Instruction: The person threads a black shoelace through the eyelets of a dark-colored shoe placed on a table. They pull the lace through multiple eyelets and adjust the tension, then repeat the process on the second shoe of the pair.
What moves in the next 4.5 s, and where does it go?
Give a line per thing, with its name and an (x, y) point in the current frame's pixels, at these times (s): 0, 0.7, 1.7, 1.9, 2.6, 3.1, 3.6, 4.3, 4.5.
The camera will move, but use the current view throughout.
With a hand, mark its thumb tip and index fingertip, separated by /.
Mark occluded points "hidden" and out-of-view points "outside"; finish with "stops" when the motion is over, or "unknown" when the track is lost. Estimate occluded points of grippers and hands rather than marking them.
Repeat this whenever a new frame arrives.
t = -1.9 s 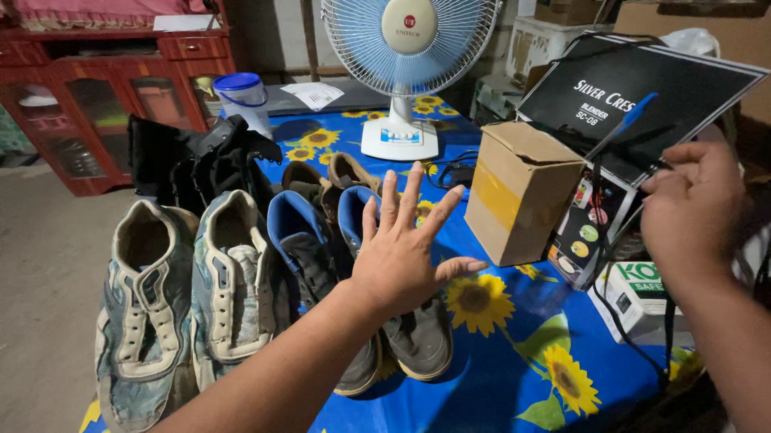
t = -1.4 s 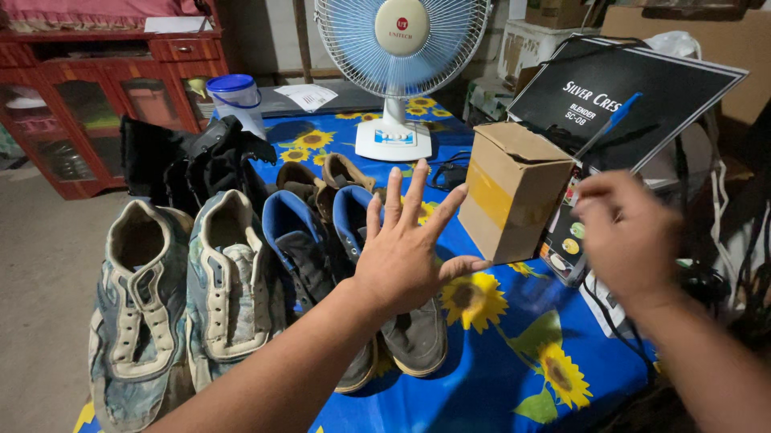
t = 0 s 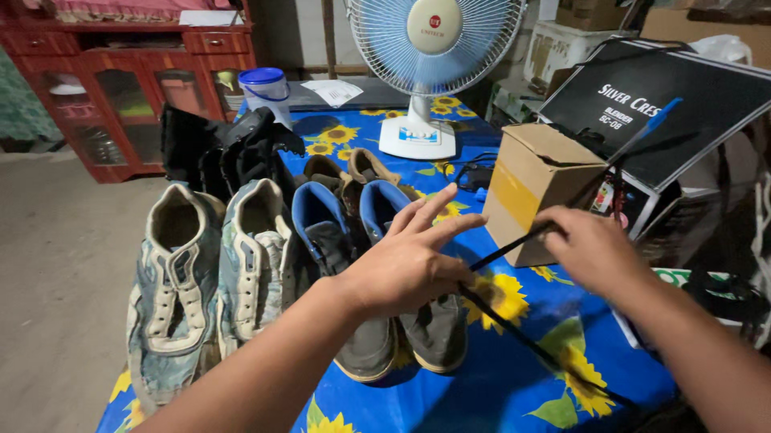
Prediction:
black shoelace: (478, 267) (465, 260) (451, 248) (484, 232) (448, 271) (450, 294) (456, 313) (489, 321) (503, 330)
dark high-top shoe with blue lining: (424, 313) (424, 313) (424, 313) (424, 313) (407, 295) (411, 293) (409, 293) (411, 287) (411, 287)
left hand: (451, 295)/(465, 283) (476, 308)/(457, 255) (382, 293)/(384, 289) (380, 296)/(376, 291) (406, 262)/(407, 232) (402, 266)/(410, 258) (397, 272)/(400, 260) (400, 273)/(401, 241) (392, 286)/(394, 252)
right hand: (546, 235)/(538, 217) (472, 252)/(466, 247) (509, 226)/(506, 221) (517, 218)/(505, 210) (461, 264)/(439, 257) (456, 290)/(435, 281) (451, 273)/(430, 251) (448, 254)/(447, 266) (462, 247)/(463, 258)

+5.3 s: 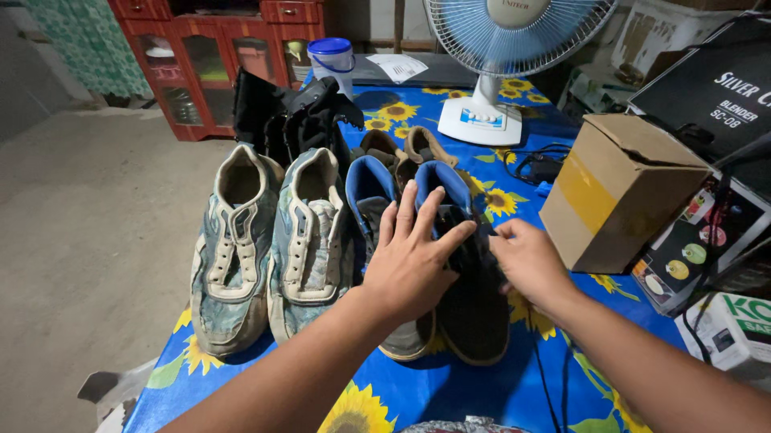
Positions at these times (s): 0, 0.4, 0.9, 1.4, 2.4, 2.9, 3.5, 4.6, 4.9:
black shoelace: (541, 361) (537, 355) (542, 343) (565, 354) (576, 380) (579, 371) (575, 373) (560, 366) (564, 365)
dark high-top shoe with blue lining: (465, 274) (465, 272) (468, 265) (471, 265) (473, 268) (483, 266) (487, 266) (475, 249) (479, 250)
left hand: (452, 279)/(472, 225) (443, 278)/(462, 229) (451, 278)/(463, 228) (452, 280)/(456, 238) (464, 330)/(473, 287) (482, 322)/(486, 283) (486, 311)/(494, 285) (482, 288)/(477, 281) (475, 288)/(471, 278)
right hand: (488, 237)/(489, 245) (472, 237)/(491, 243) (488, 229)/(491, 235) (509, 234)/(508, 251) (517, 291)/(508, 288) (519, 290)/(518, 294) (508, 292)/(509, 288) (500, 286)/(502, 287) (507, 294)/(509, 285)

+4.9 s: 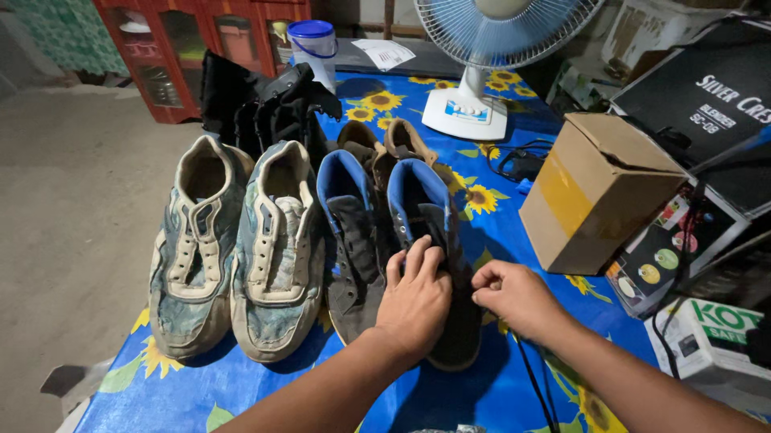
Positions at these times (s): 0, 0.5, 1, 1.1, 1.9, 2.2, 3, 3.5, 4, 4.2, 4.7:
black shoelace: (530, 373) (531, 391) (521, 390) (521, 392) (513, 409) (512, 410) (509, 408) stops
dark high-top shoe with blue lining: (446, 255) (445, 254) (434, 272) (433, 272) (429, 278) (432, 278) (433, 274) stops
left hand: (441, 294)/(438, 283) (442, 309)/(440, 288) (409, 335)/(408, 314) (399, 330)/(397, 314) (410, 350)/(404, 325) (403, 353)/(406, 324) (413, 337)/(412, 319) stops
right hand: (477, 299)/(479, 289) (458, 312)/(482, 294) (457, 312)/(482, 292) (456, 312)/(480, 291) (449, 310)/(448, 304) (447, 306)/(446, 301) (446, 305)/(441, 305) (440, 304)/(438, 302) (434, 306)/(432, 301) stops

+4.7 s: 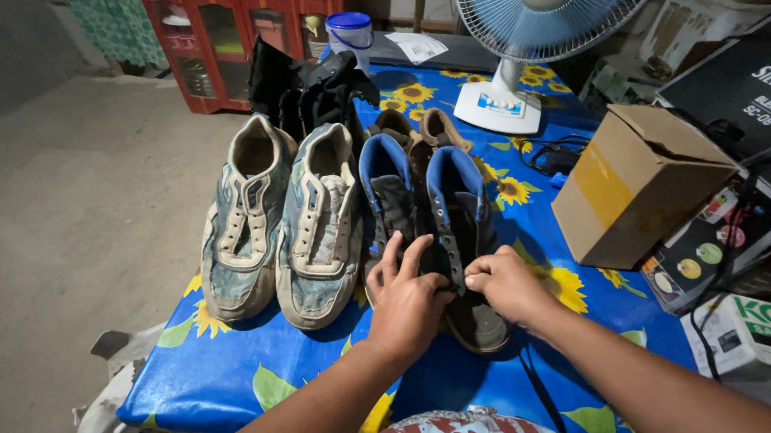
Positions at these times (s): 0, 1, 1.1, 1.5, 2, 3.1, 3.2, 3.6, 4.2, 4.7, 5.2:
black shoelace: (534, 375) (438, 291) (430, 295) (511, 354) (534, 372) (446, 289) (444, 290) (427, 294) (424, 304) (525, 363) (533, 367)
left hand: (447, 301)/(446, 289) (366, 315)/(364, 312) (358, 326)/(361, 317) (417, 321)/(408, 298) (445, 304)/(437, 287) (313, 313)/(320, 309) (306, 320)/(302, 315) (259, 334)/(264, 329) (344, 386)/(336, 367) (402, 330)/(392, 312) (415, 332)/(403, 319)
right hand: (463, 277)/(463, 273) (486, 283)/(468, 267) (493, 284)/(473, 267) (506, 303)/(514, 311) (526, 323)/(529, 331) (529, 287)/(528, 294) (528, 284)/(527, 293) (516, 278)/(510, 282) (513, 299)/(510, 309) (510, 313)/(511, 324) (512, 316)/(511, 326)

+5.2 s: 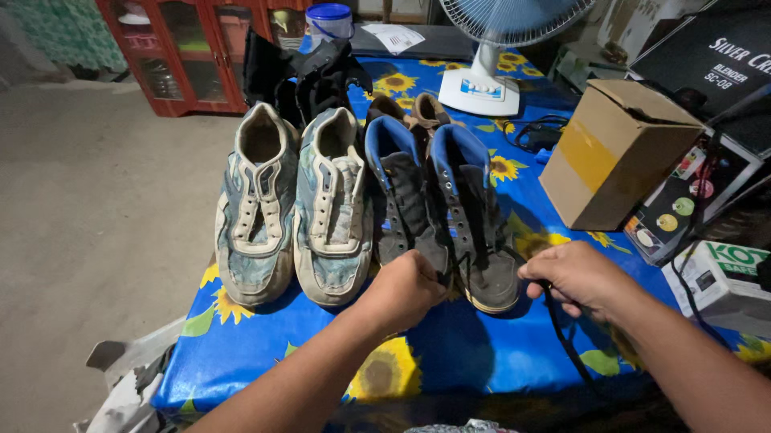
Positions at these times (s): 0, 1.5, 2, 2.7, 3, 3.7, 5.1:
black shoelace: (551, 310) (531, 277) (533, 295) (522, 308) (521, 303) (490, 268) (546, 286)
dark high-top shoe with blue lining: (473, 219) (473, 219) (473, 219) (479, 238) (481, 231) (468, 207) (467, 201)
left hand: (440, 293)/(427, 283) (510, 279)/(504, 319) (504, 301)/(502, 322) (526, 324)/(516, 328) (521, 300)/(514, 310) (507, 294)/(503, 299) (445, 181)/(454, 175)
right hand: (526, 269)/(524, 280) (553, 288)/(547, 302) (548, 291)/(545, 304) (506, 334)/(531, 303) (505, 336)/(532, 306) (497, 294)/(513, 265) (495, 226)/(501, 239)

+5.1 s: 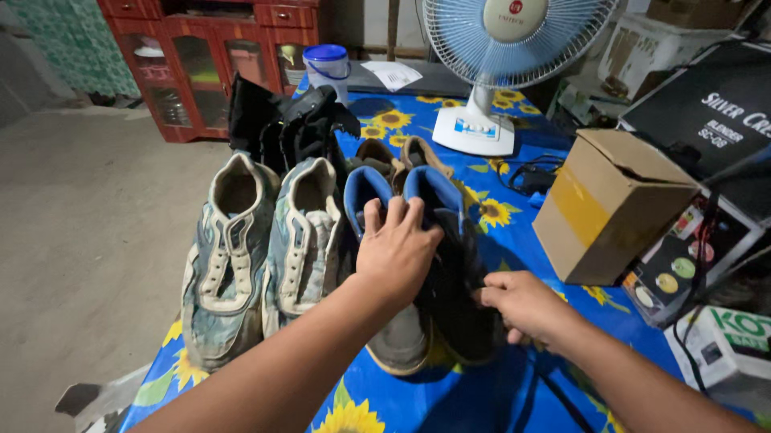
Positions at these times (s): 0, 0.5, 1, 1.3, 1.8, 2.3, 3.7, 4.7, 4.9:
black shoelace: (534, 367) (525, 346) (497, 287) (511, 275) (491, 259) (485, 267) (530, 258) (487, 306) (484, 300)
dark high-top shoe with blue lining: (451, 265) (451, 248) (449, 211) (455, 195) (424, 169) (423, 181) (426, 186) stops
left hand: (422, 250)/(433, 243) (419, 215)/(423, 215) (419, 178)/(425, 176) (423, 173)/(426, 166) (390, 150)/(399, 138) (404, 169)/(411, 151) (441, 239)/(450, 251) (489, 271)/(486, 278) (462, 264)/(436, 246)
right hand: (479, 295)/(485, 309) (471, 268)/(472, 280) (472, 216)/(468, 222) (489, 206)/(485, 215) (453, 183)/(452, 192) (466, 217)/(473, 227) (518, 199)/(515, 204) (458, 243)/(458, 252) (468, 243)/(468, 248)

